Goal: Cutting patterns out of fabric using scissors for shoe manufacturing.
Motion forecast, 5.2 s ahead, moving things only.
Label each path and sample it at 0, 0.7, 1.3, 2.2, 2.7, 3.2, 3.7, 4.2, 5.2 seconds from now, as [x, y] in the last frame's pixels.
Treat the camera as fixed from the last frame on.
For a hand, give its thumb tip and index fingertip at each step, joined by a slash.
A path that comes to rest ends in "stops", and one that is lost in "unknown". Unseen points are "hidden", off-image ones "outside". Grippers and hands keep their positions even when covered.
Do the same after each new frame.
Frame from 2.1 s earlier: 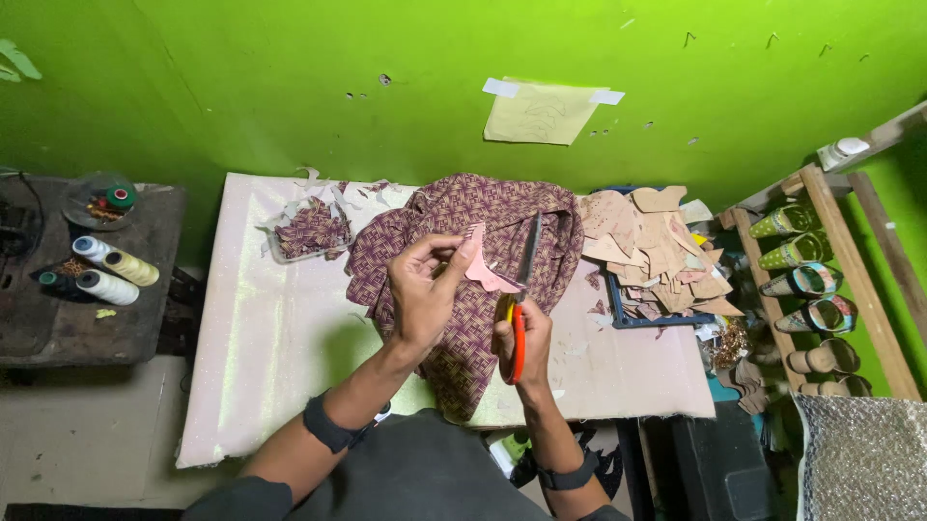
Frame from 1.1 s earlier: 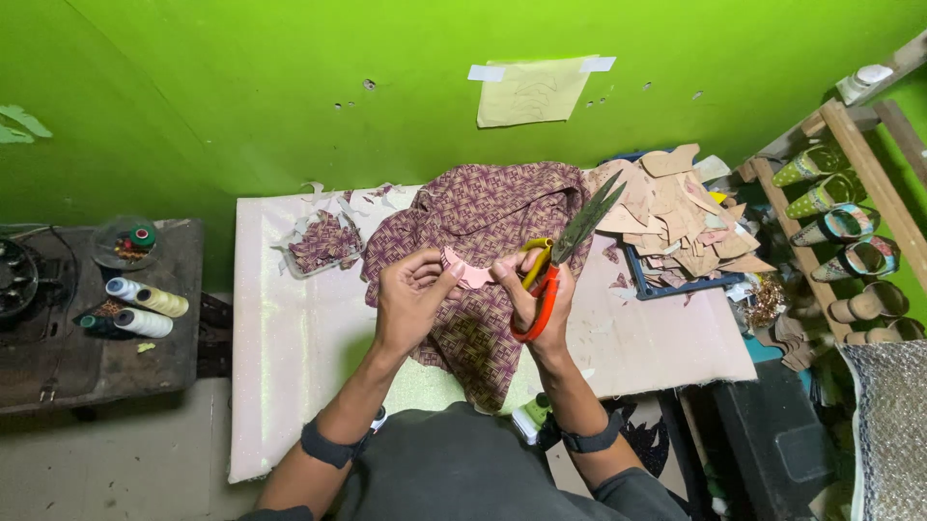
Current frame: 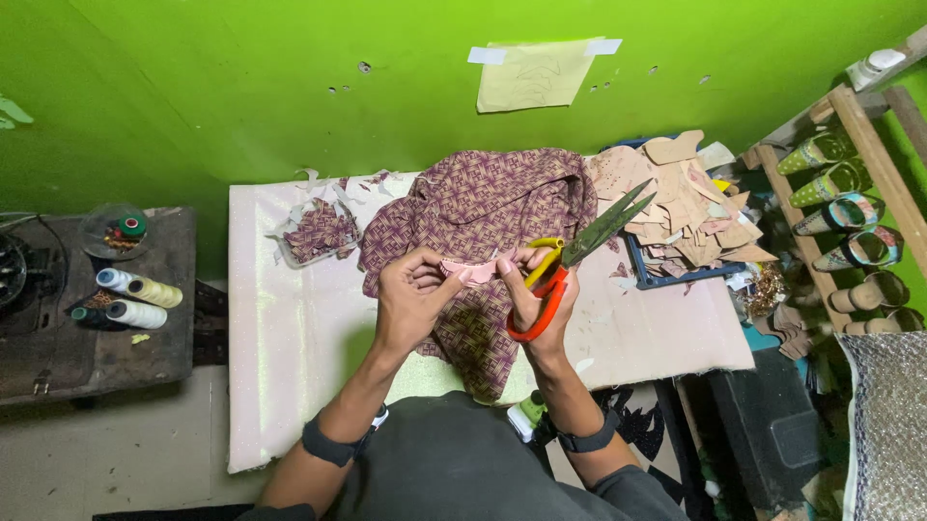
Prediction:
scissors with orange and yellow handles: [562, 260] [538, 254] [540, 256] [545, 253] [555, 249] [531, 247] [525, 252] [533, 253] [487, 303]
small pink pattern template: [469, 271] [483, 297] [485, 259] [475, 249] [485, 250] [475, 257] [472, 266] [461, 256] [436, 230]
small purple patterned fabric cutout: [469, 262] [480, 313] [483, 241] [473, 233] [490, 241] [480, 249] [471, 251] [460, 243] [434, 218]
left hand: [464, 276]/[455, 270] [460, 308]/[485, 279] [472, 287]/[467, 252] [478, 285]/[480, 249] [466, 273]/[442, 226] [478, 305]/[490, 297] [474, 284]/[468, 259] [474, 273]/[464, 246] [454, 242]/[434, 224]
right hand: [506, 264]/[528, 265] [492, 270]/[512, 252] [493, 272]/[514, 264] [497, 277]/[519, 267] [504, 267]/[529, 259] [493, 272]/[514, 264] [490, 281]/[512, 273] [491, 281]/[514, 273] [481, 320]/[474, 317]

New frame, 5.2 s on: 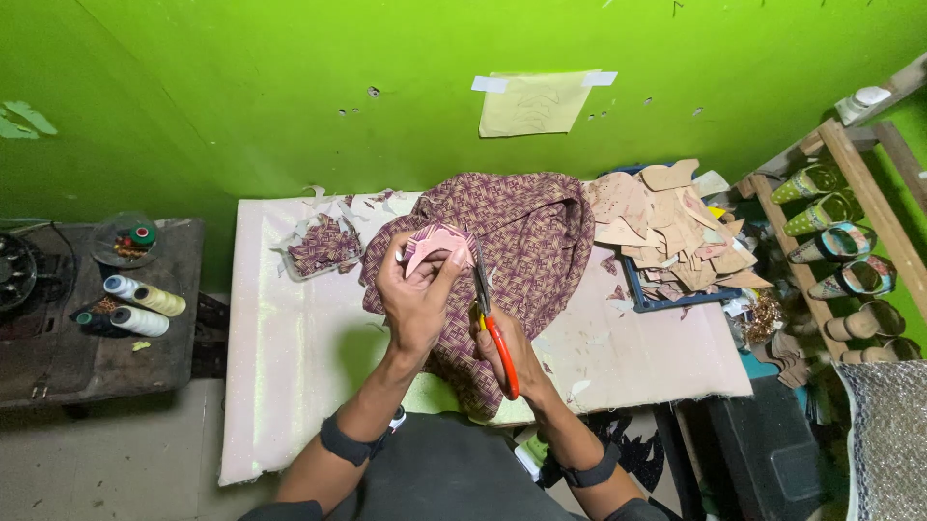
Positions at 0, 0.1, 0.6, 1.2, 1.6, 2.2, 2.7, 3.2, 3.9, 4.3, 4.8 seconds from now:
scissors with orange and yellow handles: [487, 316] [487, 316] [491, 315] [497, 321] [496, 321] [518, 304] [547, 287] [520, 304] [488, 325] [492, 328] [497, 326]
small pink pattern template: [439, 243] [439, 243] [440, 240] [437, 242] [441, 251] [447, 253] [474, 292] [457, 269] [452, 263] [450, 263] [462, 272]
small purple patterned fabric cutout: [437, 232] [438, 232] [437, 228] [436, 230] [441, 239] [445, 241] [476, 280] [461, 255] [453, 248] [453, 248] [463, 257]
left hand: [456, 255]/[437, 238] [457, 256]/[438, 238] [459, 254]/[443, 236] [459, 259]/[443, 239] [465, 272]/[447, 251] [460, 273]/[448, 246] [484, 317]/[480, 296] [462, 274]/[459, 263] [459, 272]/[456, 260] [460, 272]/[457, 261] [470, 284]/[470, 273]
right hand: [480, 331]/[473, 330] [480, 331]/[475, 329] [484, 335]/[486, 335] [483, 344]/[500, 346] [481, 347]/[493, 337] [503, 327]/[504, 326] [496, 302]/[517, 297] [495, 327]/[504, 322] [482, 348]/[485, 348] [487, 357]/[494, 353] [484, 356]/[491, 347]

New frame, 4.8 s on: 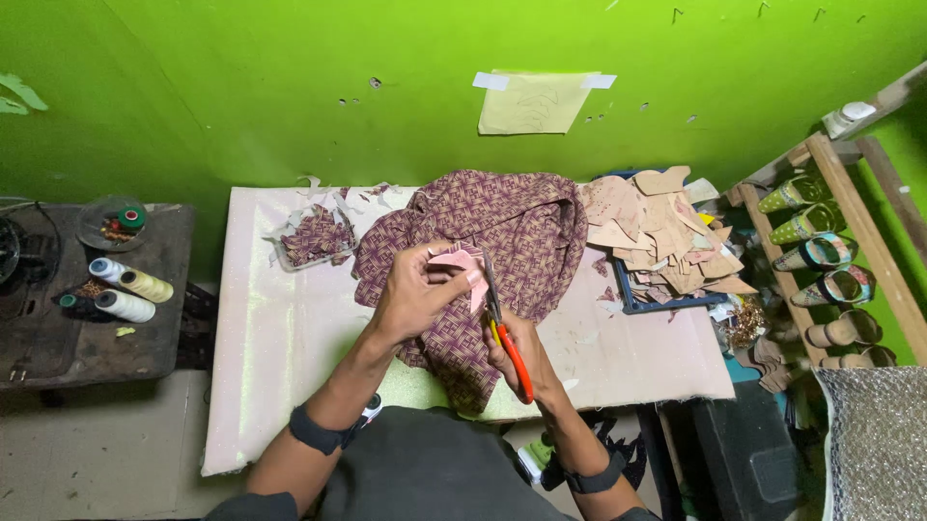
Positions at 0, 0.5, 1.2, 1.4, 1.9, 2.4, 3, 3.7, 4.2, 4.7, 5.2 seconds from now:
scissors with orange and yellow handles: [498, 320] [499, 314] [541, 291] [533, 290] [485, 318] [489, 313] [497, 323] stops
small pink pattern template: [466, 265] [473, 261] [478, 292] [471, 288] [462, 263] [468, 267] [459, 271] [466, 284] [472, 280] [464, 276] [467, 287]
small purple patterned fabric cutout: [468, 250] [471, 245] [486, 281] [480, 275] [468, 242] [476, 248] [464, 256] [473, 266] [479, 263] [472, 257] [471, 269]
left hand: [474, 277]/[474, 266] [477, 271]/[475, 258] [480, 300]/[479, 286] [473, 287]/[473, 277] [461, 257]/[460, 251] [468, 261]/[466, 258] [460, 266]/[451, 265] [469, 283]/[471, 274] [474, 275]/[474, 270] [463, 271]/[465, 265] [469, 284]/[465, 281]
right hand: [487, 349]/[491, 340] [492, 342]/[487, 338] [493, 300]/[514, 298] [486, 296]/[506, 293] [487, 336]/[463, 336] [490, 333]/[470, 340] [490, 344]/[500, 348] [475, 343]/[488, 334] [480, 339]/[488, 342] [496, 345]/[491, 335] [488, 351]/[488, 338]

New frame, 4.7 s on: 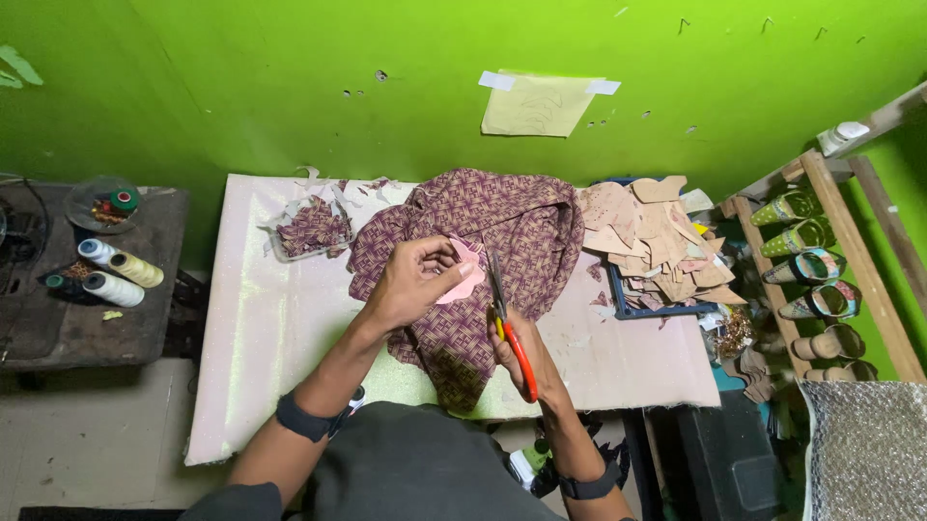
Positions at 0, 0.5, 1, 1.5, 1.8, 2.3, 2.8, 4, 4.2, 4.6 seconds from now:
small pink pattern template: [468, 272] [470, 282] [475, 277] [470, 274] [466, 287] [461, 296] [468, 280] [480, 279] [480, 278] [480, 286]
left hand: [467, 266]/[469, 260] [473, 280]/[468, 277] [477, 275]/[479, 269] [471, 273]/[467, 271] [470, 287]/[463, 285] [462, 294]/[463, 286] [468, 276]/[466, 284] [481, 278]/[486, 277] [481, 276]/[487, 275] [480, 282]/[483, 285]
right hand: [499, 341]/[491, 331] [490, 347]/[488, 335] [500, 350]/[483, 346] [488, 344]/[492, 343] [496, 353]/[490, 343] [496, 359]/[503, 354] [490, 354]/[503, 349] [497, 350]/[488, 345] stops

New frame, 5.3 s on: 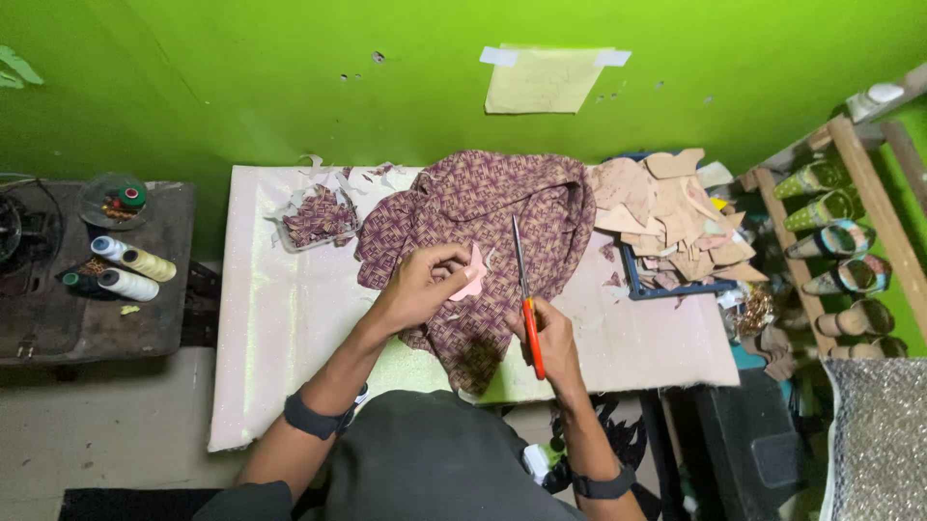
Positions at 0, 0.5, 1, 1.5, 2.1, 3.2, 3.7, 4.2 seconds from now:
scissors with orange and yellow handles: [527, 298] [566, 334] [564, 315] [551, 312] stops
small pink pattern template: [474, 274] [517, 299] [574, 278] [578, 285] [410, 392] [184, 378] hidden hidden
small purple patterned fabric cutout: hidden hidden hidden [578, 284] [412, 387] [134, 405] [184, 248] [220, 202]
left hand: [472, 273]/[474, 273] [516, 302]/[512, 295] [576, 284]/[574, 279] [586, 293]/[574, 286] [405, 382]/[412, 381] [119, 399]/[136, 392] [146, 254]/[146, 242] [140, 227]/[144, 225]
right hand: [506, 315]/[518, 324] [573, 344]/[587, 334] [592, 318]/[602, 309] [584, 283]/[582, 273] [429, 371]/[430, 364] [174, 346]/[168, 350] [198, 252]/[206, 257] [221, 200]/[228, 202]

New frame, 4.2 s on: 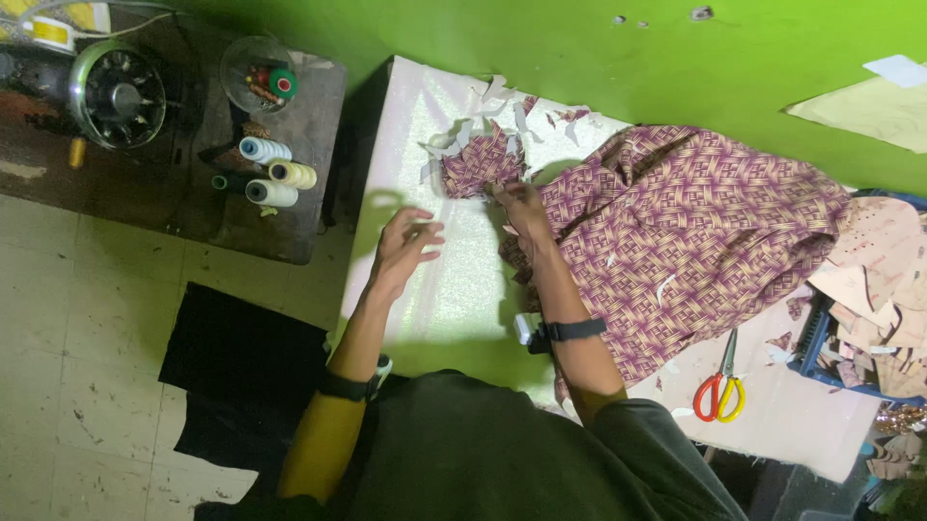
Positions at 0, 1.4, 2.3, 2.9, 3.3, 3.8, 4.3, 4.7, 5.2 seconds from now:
large purple patterned fabric: [674, 246] [674, 246] [727, 234] [733, 255] [719, 254] [701, 238] [756, 251] [715, 249] [721, 255]
left hand: [433, 229]/[431, 219] [629, 395]/[620, 394] [854, 442]/[839, 436] [894, 369]/[873, 366] [823, 373]/[821, 363] [788, 334]/[792, 337] outside [748, 324]/[774, 300] [734, 385]/[790, 333]
right hand: [498, 190]/[501, 190] [665, 390]/[668, 393] [792, 422]/[815, 402] outside [868, 392]/[879, 384] [793, 384]/[863, 345] outside outside outside

